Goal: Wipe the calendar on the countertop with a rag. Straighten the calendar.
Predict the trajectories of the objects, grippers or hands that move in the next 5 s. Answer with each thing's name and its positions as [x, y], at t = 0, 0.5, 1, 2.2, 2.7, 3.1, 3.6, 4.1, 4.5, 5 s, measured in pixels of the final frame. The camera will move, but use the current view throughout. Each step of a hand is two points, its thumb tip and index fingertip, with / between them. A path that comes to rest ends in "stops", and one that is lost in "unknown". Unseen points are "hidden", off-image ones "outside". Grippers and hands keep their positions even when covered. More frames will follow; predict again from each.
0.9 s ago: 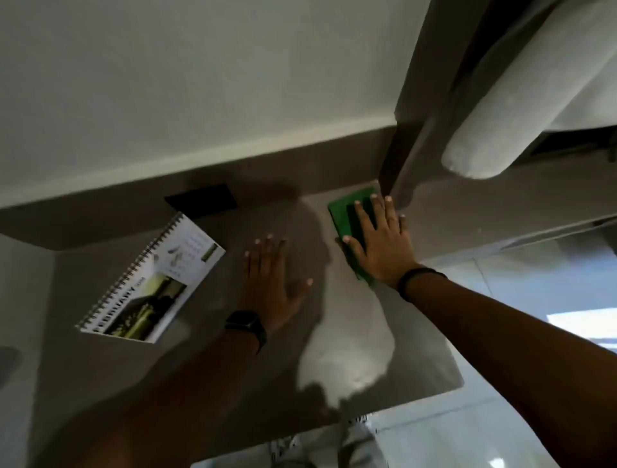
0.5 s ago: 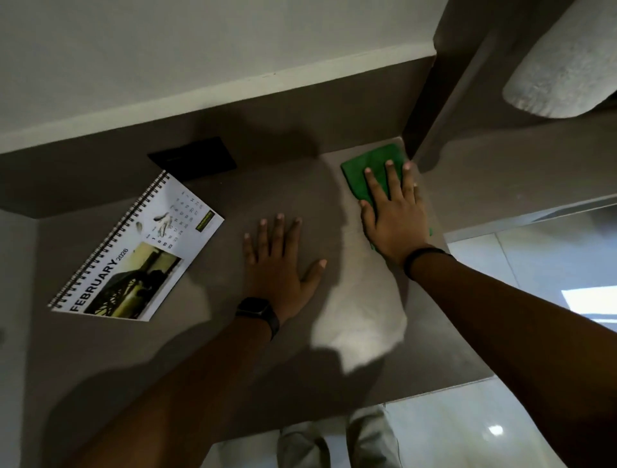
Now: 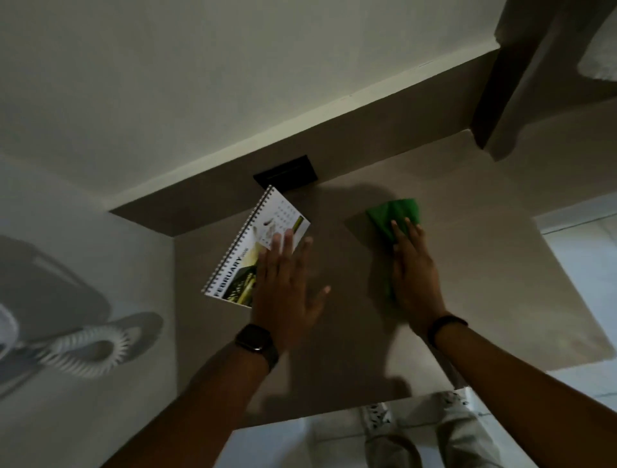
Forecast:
green rag: [397, 234] [282, 226] [278, 237] [296, 243] [291, 230] [282, 239] [304, 242] [441, 171] [441, 185] [442, 192]
left hand: [326, 285]/[304, 238] [255, 271]/[232, 223] [253, 272]/[230, 225] [251, 273]/[232, 223] [249, 274]/[231, 224] [250, 272]/[230, 224] [254, 272]/[229, 225] [370, 240]/[342, 206] [383, 231]/[354, 202] [286, 281]/[250, 300]
right hand: [398, 251]/[397, 223] [281, 251]/[276, 217] [271, 274]/[261, 229] [291, 276]/[282, 230] [272, 263]/[275, 214] [279, 273]/[265, 225] [308, 271]/[297, 230] [435, 201]/[434, 165] [421, 198]/[424, 172] [314, 220]/[304, 200]

